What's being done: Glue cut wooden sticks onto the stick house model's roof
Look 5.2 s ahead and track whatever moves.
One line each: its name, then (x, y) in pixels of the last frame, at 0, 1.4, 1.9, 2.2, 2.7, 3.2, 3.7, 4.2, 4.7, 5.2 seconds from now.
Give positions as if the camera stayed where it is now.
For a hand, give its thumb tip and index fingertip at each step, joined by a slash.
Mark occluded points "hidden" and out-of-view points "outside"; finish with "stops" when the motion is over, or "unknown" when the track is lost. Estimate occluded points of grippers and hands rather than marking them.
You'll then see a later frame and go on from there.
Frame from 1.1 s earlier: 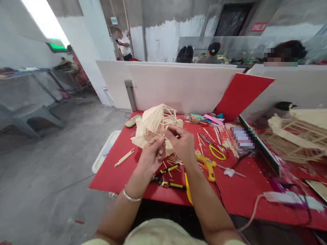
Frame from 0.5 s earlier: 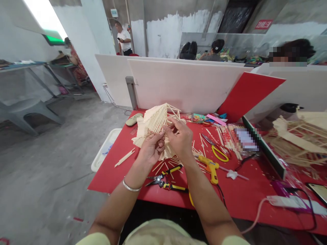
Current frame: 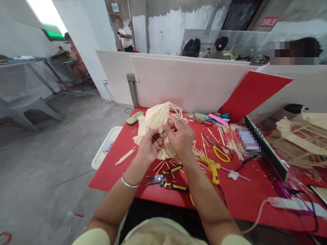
short wooden stick: (165, 129) (165, 130) (164, 132) (169, 137) (199, 165) (196, 158) (190, 164) (166, 165) (153, 164) (186, 161)
black and yellow snips: (165, 180) (165, 180) (165, 180) (165, 180) (165, 180) (165, 180) (165, 180) (169, 183) (169, 179) (200, 178)
yellow utility knife: (192, 199) (192, 199) (192, 199) (192, 199) (192, 199) (192, 199) (196, 185) (204, 195) stops
left hand: (159, 129)/(160, 132) (165, 132)/(160, 136) (167, 132)/(162, 136) (170, 145)/(168, 147) (204, 168)/(200, 169) (200, 161)/(197, 159) (192, 168)/(191, 166) (168, 170)/(168, 168) (154, 169)/(154, 166) (187, 167)/(186, 163)
right hand: (166, 125)/(168, 117) (167, 126)/(170, 115) (178, 136)/(177, 130) (183, 142)/(180, 137) (204, 163)/(195, 163) (212, 169)/(208, 167) (190, 183)/(189, 177) (175, 193)/(170, 169) (180, 188)/(174, 167) (195, 187)/(201, 167)

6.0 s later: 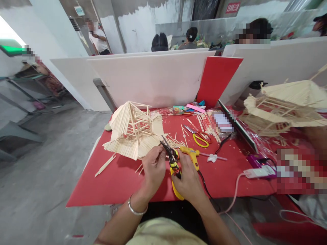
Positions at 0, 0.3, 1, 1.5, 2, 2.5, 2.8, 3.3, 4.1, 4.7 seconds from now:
short wooden stick: (163, 147) (166, 146) (166, 146) (161, 145) (155, 149) (157, 157) (157, 154) (160, 151) stops
black and yellow snips: (173, 161) (174, 160) (176, 160) (161, 176) (163, 166) (154, 164) (137, 165) stops
yellow utility knife: (176, 191) (176, 191) (176, 191) (176, 191) (176, 191) (176, 191) (170, 174) (190, 158) (175, 157) (175, 159)
left hand: (165, 151)/(169, 153) (168, 150)/(172, 152) (168, 149)/(170, 147) (162, 149)/(164, 147) (155, 151)/(158, 150) (156, 160)/(159, 158) (157, 156)/(159, 158) (161, 151)/(165, 153) (162, 154)/(166, 152) (162, 154)/(165, 155)
right hand: (176, 172)/(178, 151) (175, 173)/(175, 153) (175, 171)/(173, 166) (160, 171)/(157, 174) (165, 174)/(169, 165) (155, 173)/(157, 161) (168, 178)/(171, 167) (191, 170)/(189, 155) (179, 165)/(177, 154) (180, 167)/(176, 154)

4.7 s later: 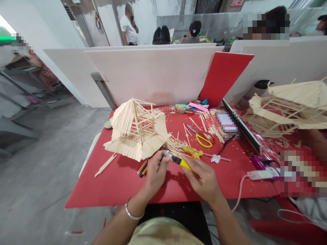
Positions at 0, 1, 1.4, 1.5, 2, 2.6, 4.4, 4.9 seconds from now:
yellow utility knife: (184, 163) (183, 166) (182, 167) (182, 166) (180, 169) (179, 171) (185, 167) (179, 178)
left hand: (168, 157)/(171, 158) (166, 159)/(169, 157) (163, 160)/(166, 165) (163, 158)/(167, 160) (162, 159)/(168, 157) (161, 160)/(165, 165) (158, 162)/(162, 168) unknown
right hand: (186, 170)/(182, 156) (185, 172)/(182, 159) (184, 173)/(183, 159) (184, 173)/(183, 159) (183, 174)/(181, 160) (182, 175)/(181, 162) (187, 173)/(189, 163) (175, 175)/(171, 166)

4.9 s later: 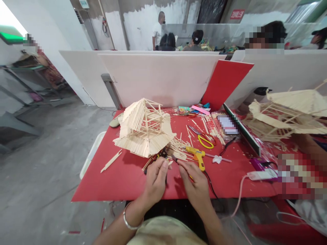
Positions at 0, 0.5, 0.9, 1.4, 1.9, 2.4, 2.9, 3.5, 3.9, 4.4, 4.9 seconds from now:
short wooden stick: hidden (150, 142) (142, 127) (142, 125) (140, 123) stops
yellow utility knife: (186, 171) (169, 166) stops
right hand: (181, 169)/(178, 161) (155, 136)/(150, 138) (143, 123)/(142, 113) (141, 120)/(141, 113) (140, 120)/(140, 113) (140, 121)/(139, 116) stops

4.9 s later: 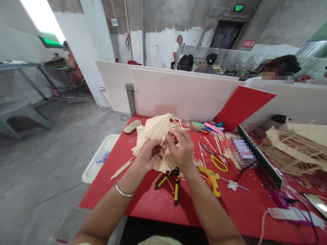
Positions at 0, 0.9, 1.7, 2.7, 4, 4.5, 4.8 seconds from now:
short wooden stick: (165, 138) (167, 139) (166, 144) (169, 144) (165, 141) (166, 140) (167, 139)
yellow hot glue gun: (212, 176) (212, 176) (211, 177) (221, 150) (194, 130) (199, 127) (198, 126)
left hand: (163, 140)/(164, 144) (166, 141)/(166, 144) (166, 146)/(164, 150) (167, 149)/(165, 152) (164, 146)/(162, 148) (166, 143)/(166, 146) (167, 142)/(167, 145)
right hand: (169, 137)/(168, 131) (188, 154)/(189, 145) (214, 186)/(215, 182) (206, 159)/(221, 162) (195, 141)/(201, 133) (198, 137)/(205, 132) (196, 136)/(203, 132)

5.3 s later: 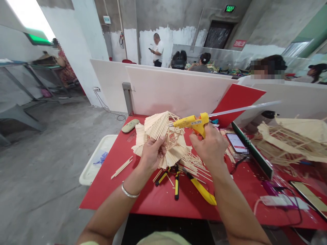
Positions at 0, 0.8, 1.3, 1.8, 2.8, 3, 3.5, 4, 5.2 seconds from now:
short wooden stick: (166, 135) (165, 137) (165, 137) (165, 137) (165, 137) (165, 137) (165, 137) (166, 137) (192, 179)
yellow hot glue gun: (196, 122) (195, 124) (196, 125) (196, 125) (196, 124) (196, 124) (196, 124) (196, 122) (223, 152)
left hand: (167, 137)/(165, 143) (165, 137)/(164, 140) (165, 137)/(165, 141) (165, 138)/(164, 141) (165, 138)/(165, 140) (165, 138)/(165, 140) (165, 138)/(165, 142) (165, 139)/(164, 142) (191, 177)/(190, 182)
right hand: (195, 133)/(201, 127) (194, 134)/(200, 128) (195, 136)/(201, 131) (195, 135)/(201, 130) (195, 134)/(201, 130) (195, 133)/(201, 130) (195, 133)/(201, 130) (194, 132)/(201, 128) (213, 162)/(223, 161)

